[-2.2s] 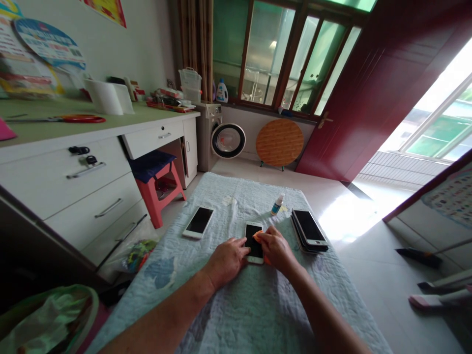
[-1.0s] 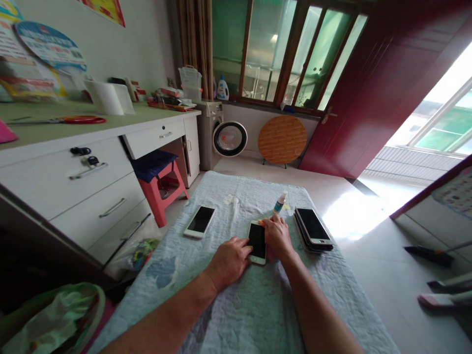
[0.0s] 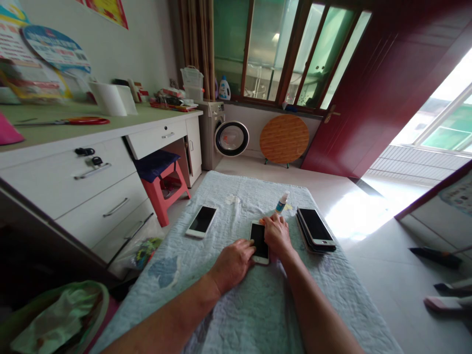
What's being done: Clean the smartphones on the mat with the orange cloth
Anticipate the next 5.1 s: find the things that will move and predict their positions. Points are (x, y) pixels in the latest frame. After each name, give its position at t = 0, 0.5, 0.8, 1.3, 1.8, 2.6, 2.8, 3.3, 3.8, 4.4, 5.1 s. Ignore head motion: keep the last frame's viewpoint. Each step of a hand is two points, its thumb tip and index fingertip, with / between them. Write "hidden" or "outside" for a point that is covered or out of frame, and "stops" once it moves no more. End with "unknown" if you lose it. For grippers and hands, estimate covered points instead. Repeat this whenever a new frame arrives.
orange cloth: (264, 223) (259, 224) (252, 234) (260, 224) (268, 232) (255, 218) (250, 218) (264, 221) (267, 235) (275, 251) (248, 229)
left hand: (252, 259)/(258, 253) (254, 259)/(258, 253) (257, 259)/(258, 256) (253, 260)/(252, 262) (256, 257)/(258, 256) stops
right hand: (265, 223)/(262, 225) (261, 227)/(257, 231) (255, 236)/(250, 244) (263, 223)/(259, 225) (269, 228)/(268, 231) (257, 219)/(255, 221) (251, 218)/(250, 220) (265, 220)/(263, 221) (267, 228)/(268, 232) (267, 235)/(268, 238) (251, 227)/(247, 233)

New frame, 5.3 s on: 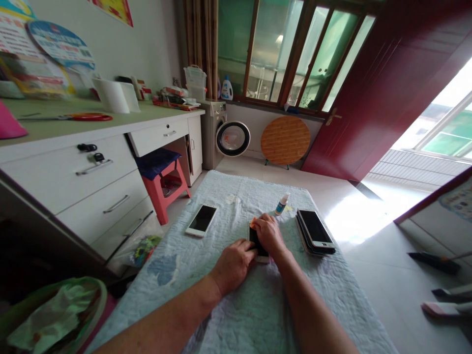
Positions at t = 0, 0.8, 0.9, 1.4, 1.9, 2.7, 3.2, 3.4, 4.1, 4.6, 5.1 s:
orange cloth: (252, 223) (250, 221) (247, 222) (258, 220) (267, 228) (270, 251) (250, 236) (249, 234) (247, 226) (243, 232) (247, 226)
right hand: (255, 224)/(252, 228) (251, 220)/(250, 222) (248, 220)/(247, 222) (260, 219)/(259, 222) (267, 224)/(268, 228) (260, 233)/(260, 233) (254, 237)/(249, 240) (253, 243)/(247, 247) (248, 223)/(245, 229) (244, 231)/(245, 239) (247, 223)/(246, 231)

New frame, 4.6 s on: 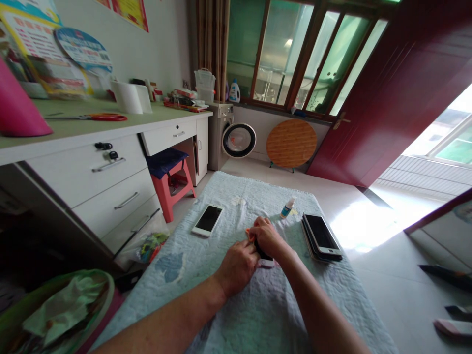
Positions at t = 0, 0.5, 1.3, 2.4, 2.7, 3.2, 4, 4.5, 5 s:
orange cloth: (249, 234) (252, 228) (253, 226) (266, 235) (260, 240) (272, 230) (271, 247) (270, 229) (271, 259)
left hand: (261, 262)/(258, 263) (262, 264)/(256, 265) (263, 262)/(258, 262) (264, 262)/(258, 265) (264, 260)/(260, 263) (262, 262)/(258, 265) (263, 263)/(264, 259) (258, 263)/(267, 256) (256, 263)/(265, 253)
right hand: (249, 233)/(250, 241) (252, 225)/(251, 233) (255, 225)/(251, 230) (267, 246)/(263, 246) (261, 251)/(259, 255) (272, 233)/(270, 235) (273, 246)/(274, 253) (271, 235)/(268, 237) (272, 258)/(274, 264)

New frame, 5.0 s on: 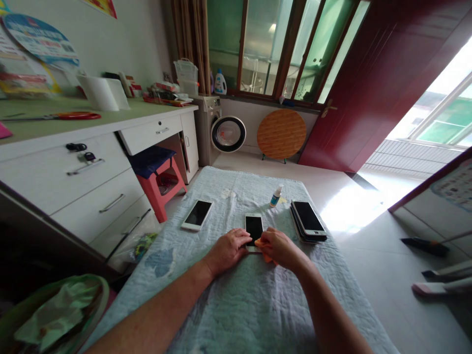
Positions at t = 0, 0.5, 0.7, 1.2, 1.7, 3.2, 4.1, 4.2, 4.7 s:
orange cloth: (260, 246) (247, 244) (246, 244) (249, 240) hidden hidden (253, 225) (249, 227) (262, 253)
left hand: (246, 251)/(255, 241) (250, 249)/(254, 230) (250, 251)/(255, 239) (247, 251)/(255, 235) (240, 245)/(253, 227) (245, 248)/(253, 224) (249, 252)/(252, 225) (249, 251)/(252, 225) (246, 252)/(252, 233)
right hand: (261, 245)/(263, 249) (247, 245)/(243, 243) (251, 246)/(247, 251) (254, 244)/(252, 249) (244, 251)/(239, 253) (247, 241)/(241, 243) (252, 235)/(248, 236) (248, 237)/(243, 239) (261, 252)/(261, 259)

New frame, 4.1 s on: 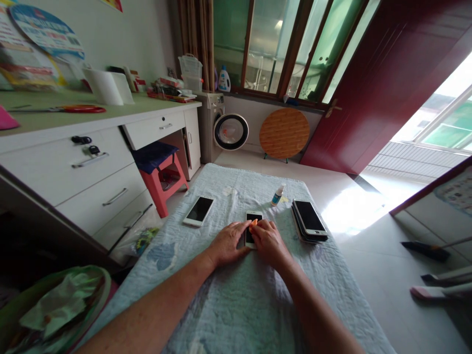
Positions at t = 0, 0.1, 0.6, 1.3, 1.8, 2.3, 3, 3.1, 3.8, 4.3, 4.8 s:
orange cloth: (254, 223) (250, 224) (263, 251) (247, 249) (263, 265) (254, 252) (267, 268) (268, 265) (252, 249) (245, 244) hidden
left hand: (250, 250)/(253, 223) (249, 249)/(253, 223) (247, 250)/(253, 231) (247, 243)/(254, 230) stops
right hand: (253, 232)/(249, 234) (249, 235)/(244, 236) (262, 249)/(261, 257) (246, 244)/(244, 248) (258, 246)/(254, 248) (254, 247)/(251, 249) (258, 246)/(255, 249) (263, 246)/(259, 248) (253, 245)/(250, 246) (247, 246)/(245, 247) (247, 247)/(243, 244)

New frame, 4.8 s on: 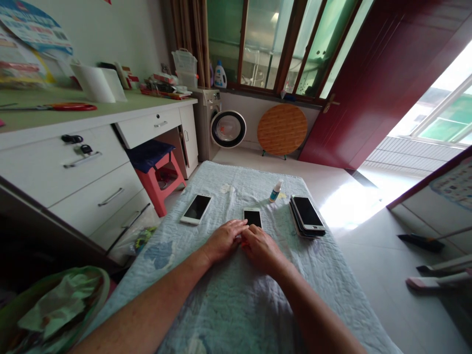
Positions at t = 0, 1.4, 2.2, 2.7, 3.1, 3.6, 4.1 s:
orange cloth: hidden hidden hidden hidden (255, 242) (273, 260) (269, 249)
left hand: (244, 239)/(251, 227) (245, 239)/(251, 228) (240, 244)/(251, 228) (244, 246)/(251, 227) (252, 250)/(251, 228) stops
right hand: (246, 244)/(241, 241) (250, 242)/(246, 241) (259, 243)/(255, 243) (248, 243)/(242, 240) (256, 242)/(253, 243) (265, 241)/(260, 242) (263, 232)/(259, 229)

